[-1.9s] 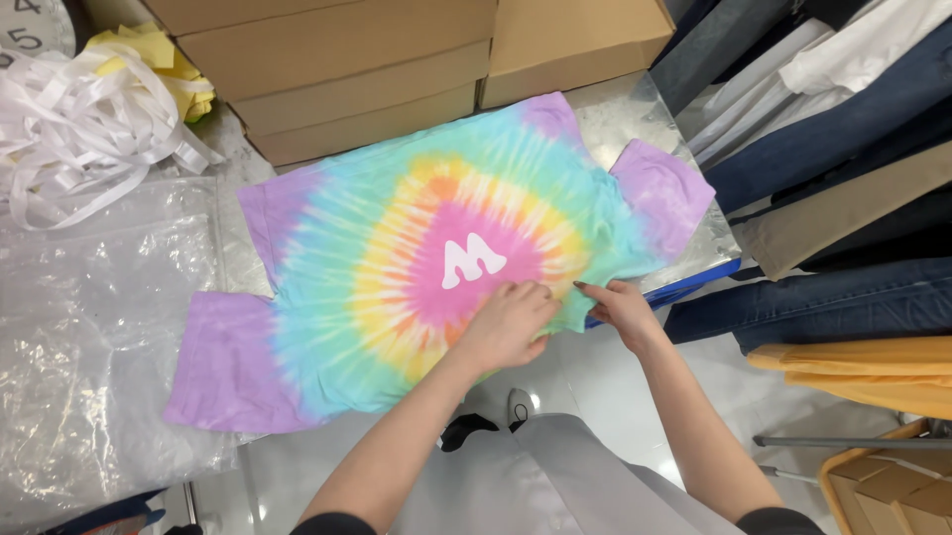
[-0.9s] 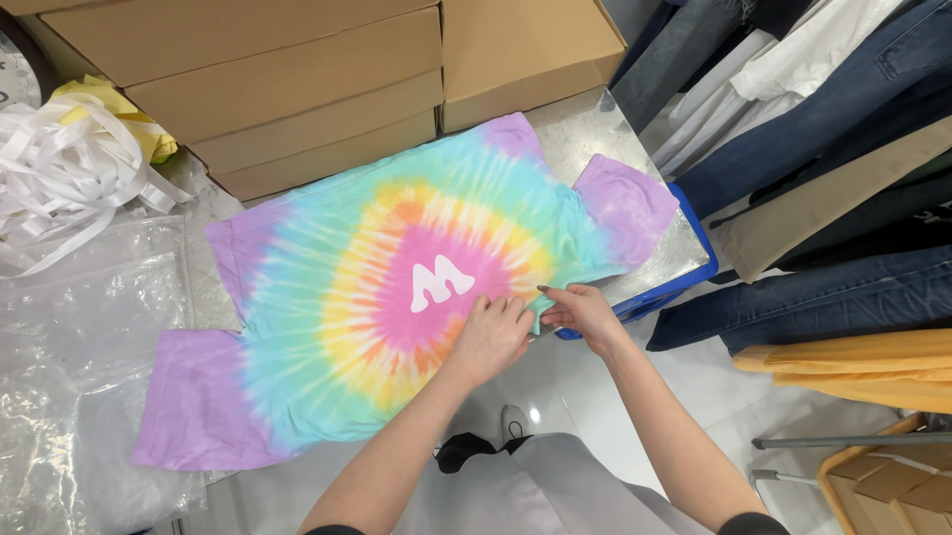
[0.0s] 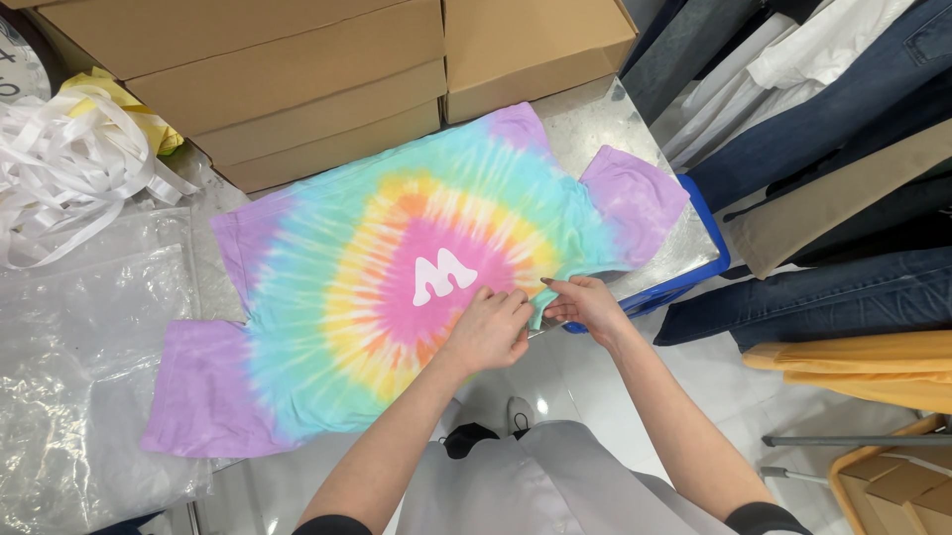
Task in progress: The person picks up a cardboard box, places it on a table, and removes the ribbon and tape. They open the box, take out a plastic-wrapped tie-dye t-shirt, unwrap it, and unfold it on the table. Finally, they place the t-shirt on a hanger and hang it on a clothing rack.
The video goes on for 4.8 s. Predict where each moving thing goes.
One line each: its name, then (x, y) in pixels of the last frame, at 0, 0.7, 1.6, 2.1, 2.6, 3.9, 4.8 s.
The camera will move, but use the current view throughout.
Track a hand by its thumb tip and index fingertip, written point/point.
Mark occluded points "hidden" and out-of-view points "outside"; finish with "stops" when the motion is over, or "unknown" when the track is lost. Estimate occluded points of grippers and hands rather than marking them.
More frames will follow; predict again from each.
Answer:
tie-dye t-shirt: (425, 275) (428, 274) (409, 273) (505, 331) (511, 455) outside outside
left hand: (521, 334)/(519, 323) (530, 319)/(535, 307) (526, 219)/(525, 225) (417, 273)/(426, 279) (387, 522)/(394, 524) outside outside
right hand: (548, 285)/(557, 294) (546, 278)/(553, 291) (467, 341)/(467, 348) (635, 304)/(645, 298) (651, 345)/(655, 342) outside outside

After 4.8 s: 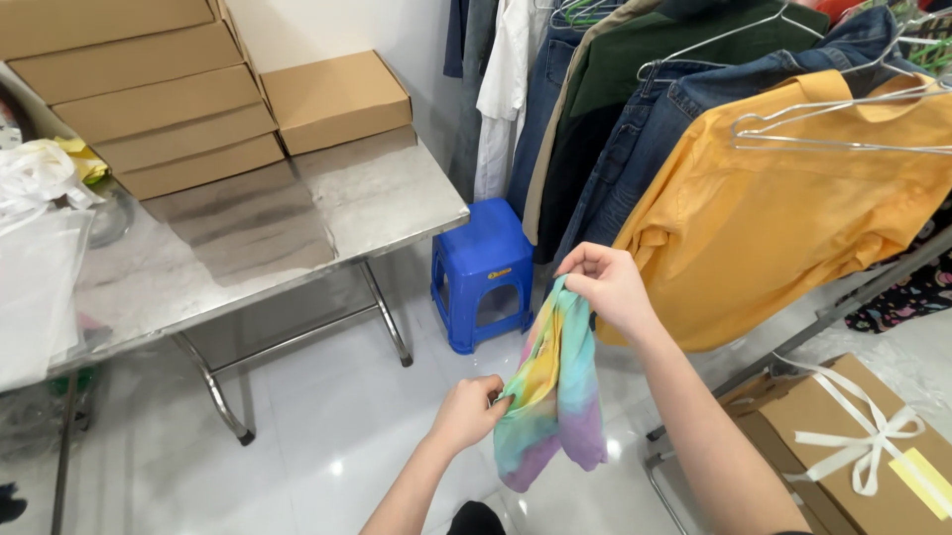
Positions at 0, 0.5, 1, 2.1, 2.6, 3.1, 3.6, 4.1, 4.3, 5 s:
tie-dye t-shirt: (550, 386) (506, 208) (494, 95) (473, 76) (472, 81) (472, 87) (472, 90) (474, 91) (474, 92) (440, 76)
left hand: (506, 398)/(490, 404) (457, 193)/(450, 204) (459, 51)/(451, 65) (468, 31)/(464, 41) (468, 36)/(465, 46) (468, 45)/(464, 53) (466, 48)/(463, 56) (466, 49)/(463, 58) (469, 49)/(464, 57) (425, 22)/(423, 30)
right hand: (573, 283)/(561, 279) (581, 137)/(568, 125) (557, 49)/(547, 41) outside/(615, 8) outside outside outside outside outside (470, 32)/(471, 29)

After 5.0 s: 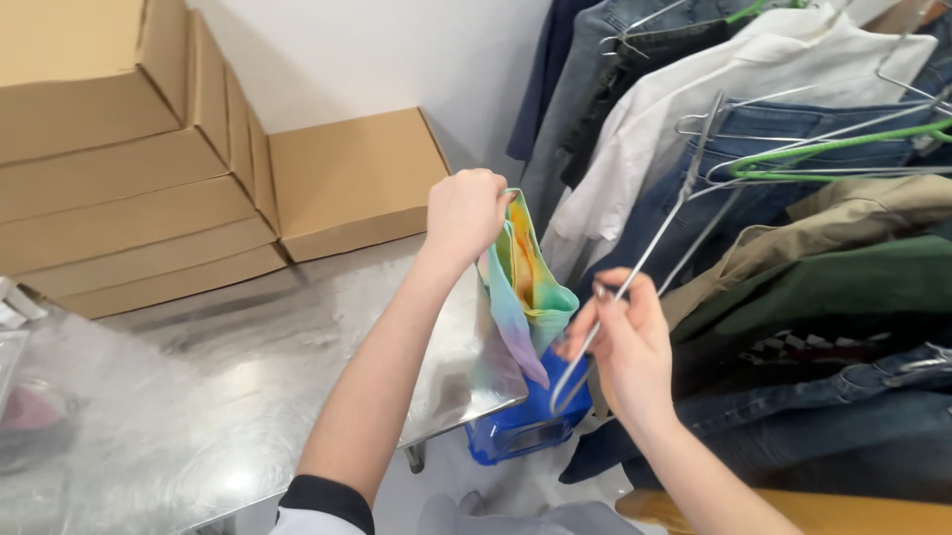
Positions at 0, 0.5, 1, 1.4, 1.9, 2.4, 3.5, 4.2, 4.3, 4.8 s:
tie-dye t-shirt: (521, 290) (484, 262) (443, 258) (443, 258) (443, 258) (441, 258) (436, 262) (443, 265) (447, 265) (470, 266)
gray wire hanger: (654, 245) (607, 235) (667, 209) (685, 241) (669, 209) (657, 204) (629, 201) (601, 214) (602, 213) (563, 222)
left hand: (505, 196)/(500, 203) (464, 153)/(434, 175) (440, 145)/(414, 167) (437, 145)/(412, 171) (437, 157)/(417, 180) (436, 164)/(413, 188) (429, 178)/(405, 193) (457, 183)/(435, 204) (472, 183)/(462, 201) (544, 179)/(531, 197)
right hand: (604, 292)/(603, 275) (635, 303)/(605, 289) (774, 256)/(746, 243) (815, 255)/(778, 244) (789, 226)/(762, 212) (772, 207)/(758, 187) (741, 204)/(724, 188) (722, 227)/(701, 209) (717, 227)/(699, 208) (670, 236)/(662, 220)

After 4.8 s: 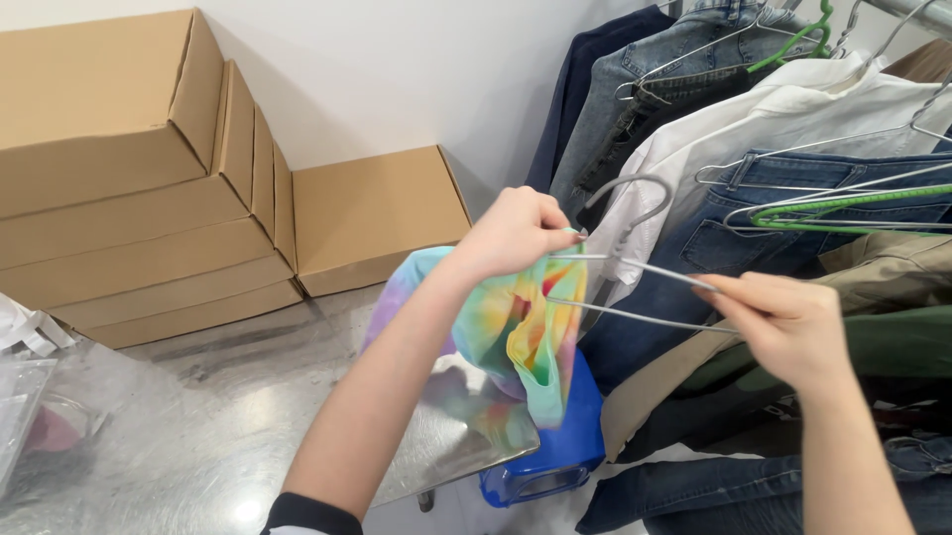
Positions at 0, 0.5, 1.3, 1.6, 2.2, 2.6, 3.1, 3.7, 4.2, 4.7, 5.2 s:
tie-dye t-shirt: (498, 320) (502, 326) (487, 313) (483, 326) (511, 335) (527, 344) (552, 358) (636, 392) (717, 357) (715, 355) (708, 356)
gray wire hanger: (595, 282) (592, 286) (546, 227) (505, 245) (493, 283) (536, 293) (563, 300) (657, 294) (789, 262) (845, 250) (916, 224)
left hand: (575, 235)/(561, 252) (597, 234)/(597, 260) (540, 210)/(516, 223) (488, 228)/(476, 245) (478, 275)/(484, 273) (527, 288)/(534, 285) (557, 283)/(562, 284) (522, 236)/(513, 226) (620, 252)/(608, 250) (597, 263)/(592, 268) (606, 277)/(605, 275)
right hand: (706, 296)/(698, 280) (661, 301)/(655, 292) (565, 350)/(588, 333) (639, 323)/(634, 328) (692, 274)/(689, 282) (646, 299)/(651, 306) (671, 353)/(666, 358) (778, 401)/(776, 418) (771, 311)/(781, 339) (770, 326)/(770, 357) (783, 267)/(775, 295)

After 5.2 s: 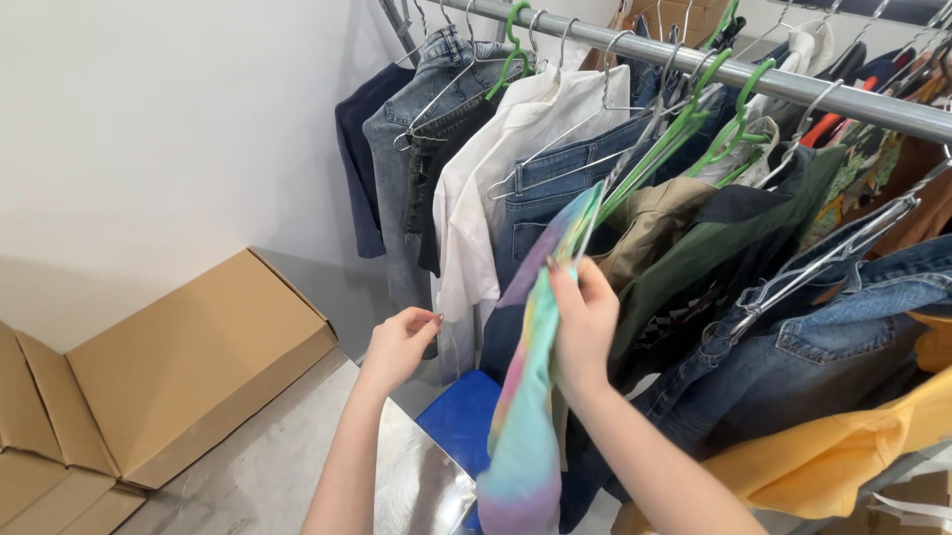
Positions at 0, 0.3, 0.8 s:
tie-dye t-shirt: (533, 364) (515, 325) (532, 265)
gray wire hanger: (605, 201) (605, 161) (637, 127)
left hand: (437, 324)/(438, 321) (436, 326)/(438, 322) (473, 315)/(476, 318)
right hand: (547, 265)/(553, 290) (546, 197)/(552, 220) (574, 146)/(600, 175)

